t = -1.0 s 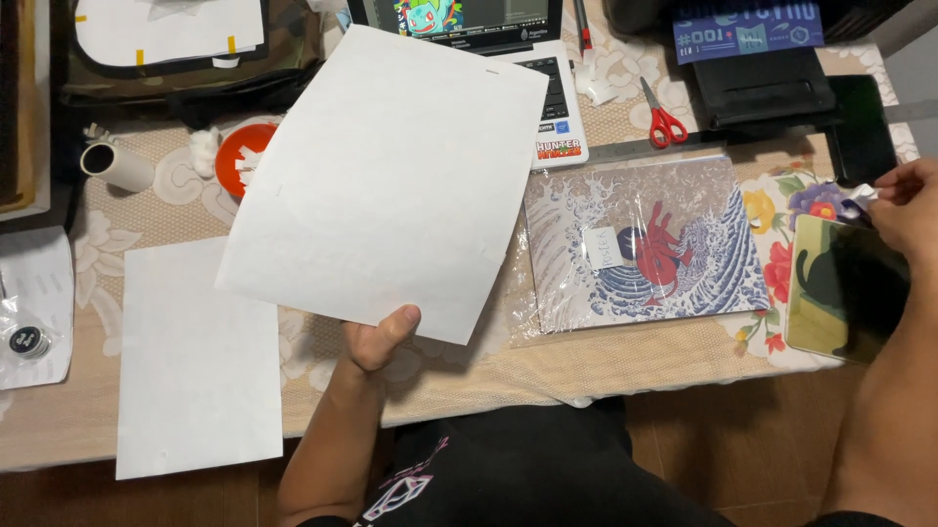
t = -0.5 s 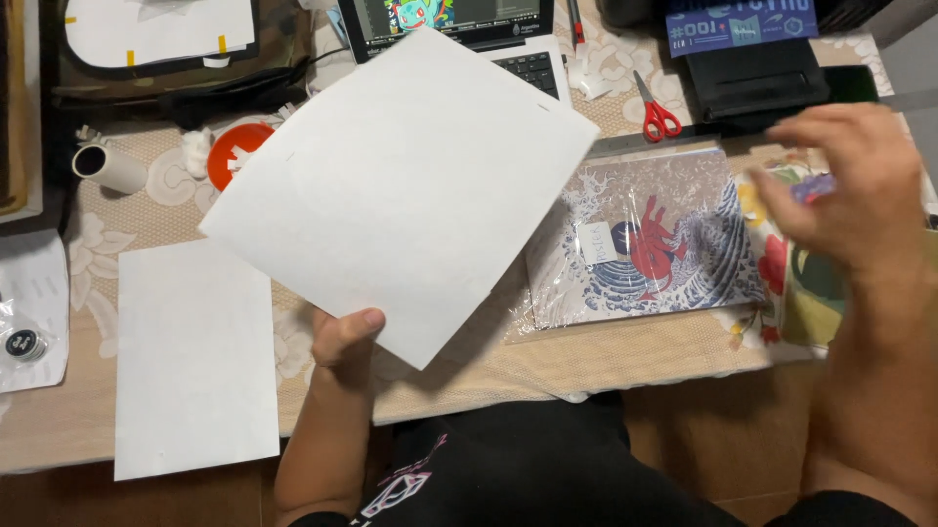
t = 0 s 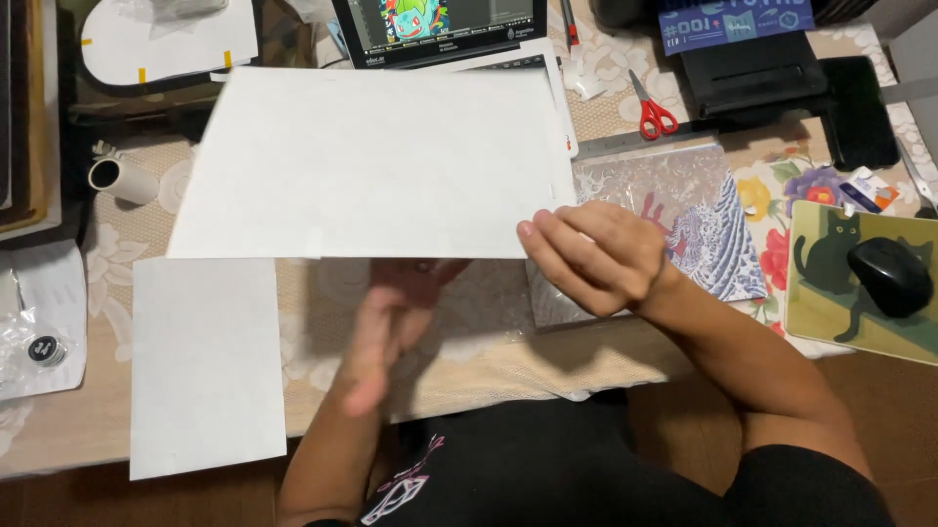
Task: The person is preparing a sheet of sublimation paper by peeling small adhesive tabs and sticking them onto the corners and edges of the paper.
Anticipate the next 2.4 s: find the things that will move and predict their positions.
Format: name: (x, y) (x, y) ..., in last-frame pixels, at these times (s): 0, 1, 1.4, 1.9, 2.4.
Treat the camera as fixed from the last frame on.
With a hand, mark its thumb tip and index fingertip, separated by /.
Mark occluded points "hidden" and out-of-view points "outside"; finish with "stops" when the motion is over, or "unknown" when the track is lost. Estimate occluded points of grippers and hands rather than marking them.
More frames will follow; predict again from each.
white sublimation paper sheet: (378, 164) (374, 162) (366, 157) (383, 156) (407, 156)
left hand: (420, 362)/(433, 238) (461, 243)/(439, 210) (450, 235)/(424, 199) (433, 251)/(410, 211) (425, 244)/(403, 198)
right hand: (529, 238)/(521, 235) (493, 218)/(497, 215) (484, 209)/(491, 216) (510, 216)/(490, 219) (504, 225)/(498, 229)

